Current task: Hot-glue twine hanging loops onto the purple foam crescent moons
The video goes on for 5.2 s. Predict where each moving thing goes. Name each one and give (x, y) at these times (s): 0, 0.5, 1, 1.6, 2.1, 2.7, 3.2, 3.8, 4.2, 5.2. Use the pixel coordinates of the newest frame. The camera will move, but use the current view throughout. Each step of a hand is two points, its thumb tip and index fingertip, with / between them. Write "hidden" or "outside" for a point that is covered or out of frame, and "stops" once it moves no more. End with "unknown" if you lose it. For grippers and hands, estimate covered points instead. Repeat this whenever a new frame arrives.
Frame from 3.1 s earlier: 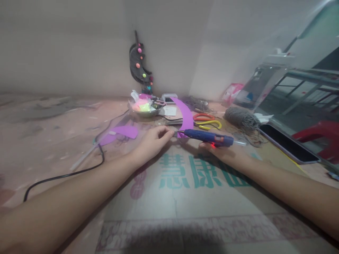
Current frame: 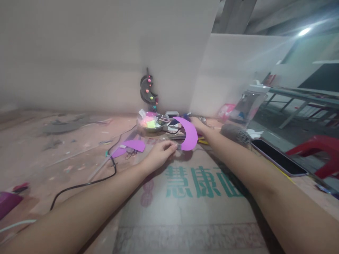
purple foam crescent moon: (192, 133) (190, 125) (194, 134) (199, 158) (199, 161) (222, 184) (203, 145) (205, 147) (204, 147) (192, 132)
blue hot glue gun: (188, 118) (184, 124) stops
piece of gray twine: (179, 147) (177, 139) (184, 157) (185, 166) (186, 166) (186, 184) (183, 159) (184, 161) (184, 161) (181, 148)
left hand: (180, 145)/(174, 153) (176, 138)/(173, 147) (180, 147)/(177, 154) (185, 161)/(181, 167) (186, 165)/(181, 171) (189, 180)/(181, 186) (184, 156)/(177, 163) (187, 158)/(179, 165) (186, 158)/(180, 165) (182, 149)/(178, 157)
right hand: (181, 124)/(184, 125) (195, 140)/(191, 137) (188, 169)/(189, 172) (196, 148)/(196, 148) (194, 150)/(194, 151) (201, 139)/(204, 141) (192, 155)/(185, 145) (190, 163)/(182, 149) (191, 156)/(189, 156) (197, 145)/(195, 147)

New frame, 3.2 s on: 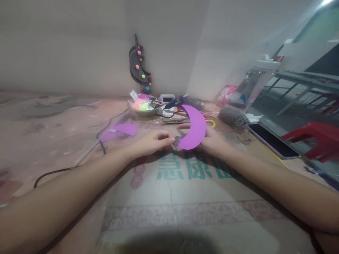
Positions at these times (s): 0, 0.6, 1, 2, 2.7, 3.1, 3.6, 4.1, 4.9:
purple foam crescent moon: (198, 128) (200, 130) (200, 130) (187, 114) (183, 119) (185, 117) (186, 115) (186, 115) (183, 118)
piece of gray twine: (176, 143) (177, 145) (177, 145) (175, 132) (175, 138) (175, 136) (174, 134) (175, 135) (174, 138)
left hand: (177, 139)/(170, 147) (180, 142)/(172, 149) (179, 142)/(173, 149) (176, 132)/(171, 141) (177, 138)/(175, 144) (175, 133)/(174, 142) (171, 129)/(168, 134) (177, 139)/(176, 142) (175, 142)/(172, 148)
right hand: (187, 139)/(179, 128) (184, 146)/(176, 133) (185, 140)/(183, 139) (192, 128)/(190, 131) (185, 134)/(187, 139) (186, 132)/(188, 138) (187, 131)/(188, 137) (187, 131)/(188, 137) (184, 134)/(186, 140)

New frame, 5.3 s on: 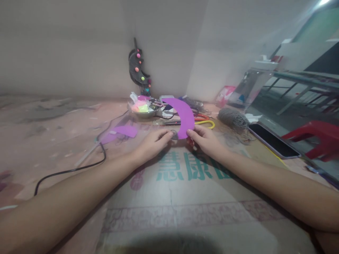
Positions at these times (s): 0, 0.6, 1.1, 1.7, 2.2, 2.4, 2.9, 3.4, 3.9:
purple foam crescent moon: (186, 115) (185, 115) (189, 114) (185, 114) (183, 115) (184, 114) (190, 109) (191, 109) (188, 107)
piece of gray twine: (174, 135) (174, 135) (174, 133) (175, 136) (174, 134) (174, 133) (173, 132) (174, 130) (173, 128)
left hand: (174, 134)/(174, 141) (176, 140)/(175, 144) (174, 134)/(172, 139) (177, 140)/(178, 134) (179, 142)/(179, 140) (173, 136)/(173, 136) (166, 127)/(165, 134) (170, 131)/(170, 133) (168, 129)/(168, 131)
right hand: (186, 130)/(189, 137) (185, 132)/(187, 138) (184, 134)/(186, 138) (181, 137)/(183, 142) (179, 140)/(182, 144) (180, 138)/(184, 142) (185, 131)/(188, 137) (186, 130)/(189, 136) (185, 134)/(184, 132)

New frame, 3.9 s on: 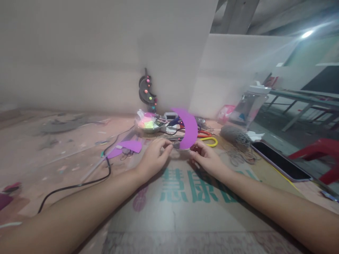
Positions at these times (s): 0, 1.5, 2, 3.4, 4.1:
purple foam crescent moon: (191, 126) (182, 194) (181, 181) (183, 179) (181, 173)
blue hot glue gun: (176, 121) (176, 121) (176, 121) (191, 112) (208, 151)
piece of gray twine: (176, 145) (181, 159) (177, 159) (177, 159) (175, 152)
left hand: (172, 146)/(172, 148) (179, 157)/(174, 167) (173, 147)/(169, 157) (174, 148)/(171, 157) (170, 145)/(167, 155)
right hand: (189, 151)/(188, 149) (188, 155)/(184, 154) (194, 156)/(189, 162) (189, 120)/(190, 120) (200, 156)/(202, 156)

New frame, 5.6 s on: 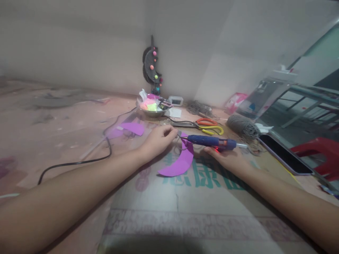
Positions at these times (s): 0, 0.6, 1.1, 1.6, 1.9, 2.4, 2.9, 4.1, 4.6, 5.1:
purple foam crescent moon: (184, 162) (184, 161) (184, 162) (184, 163) (185, 165) (187, 165) (187, 164) (184, 166) (184, 171) (184, 177)
blue hot glue gun: (213, 142) (213, 141) (214, 140) (215, 140) (214, 139) (234, 116) (189, 104) stops
piece of gray twine: (180, 139) (180, 139) (181, 139) (181, 139) (182, 138) (182, 140) (181, 139) (182, 140) (183, 143) (185, 146)
left hand: (178, 130)/(173, 140) (177, 130)/(173, 140) (178, 131)/(173, 140) (179, 131)/(173, 141) (179, 132)/(174, 141) (181, 133)/(176, 142) (180, 133)/(177, 141) (180, 135)/(175, 143) (182, 138)/(176, 148) (184, 143)/(178, 151)
right hand: (203, 147)/(206, 149) (203, 147)/(205, 149) (203, 146)/(204, 146) (204, 144)/(206, 145) (204, 143)/(206, 145) (224, 120)/(218, 122) (188, 109)/(189, 109) (203, 136)/(200, 132) (193, 147)/(190, 144) (193, 143)/(192, 145)

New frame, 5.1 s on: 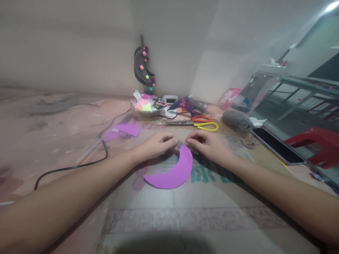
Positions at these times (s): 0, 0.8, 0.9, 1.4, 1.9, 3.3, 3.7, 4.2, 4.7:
purple foam crescent moon: (180, 174) (193, 157) (196, 159) (199, 165) (197, 166) (196, 164) (196, 164) (196, 163) (195, 166)
piece of gray twine: (180, 144) (179, 132) (180, 134) (181, 138) stops
left hand: (179, 140)/(173, 149) (176, 132)/(172, 142) (179, 134)/(174, 144) (178, 135)/(182, 127) (179, 134)/(176, 137) (180, 136)/(175, 145) (181, 138)/(176, 145) (180, 139)/(178, 143) (182, 141)/(179, 145)
right hand: (188, 140)/(187, 142) (194, 131)/(194, 137) (190, 136)/(191, 142) (188, 139)/(191, 147) (189, 140)/(192, 148) (188, 138)/(192, 147) (188, 139)/(191, 147) (188, 138)/(192, 146) (187, 142)/(190, 149)

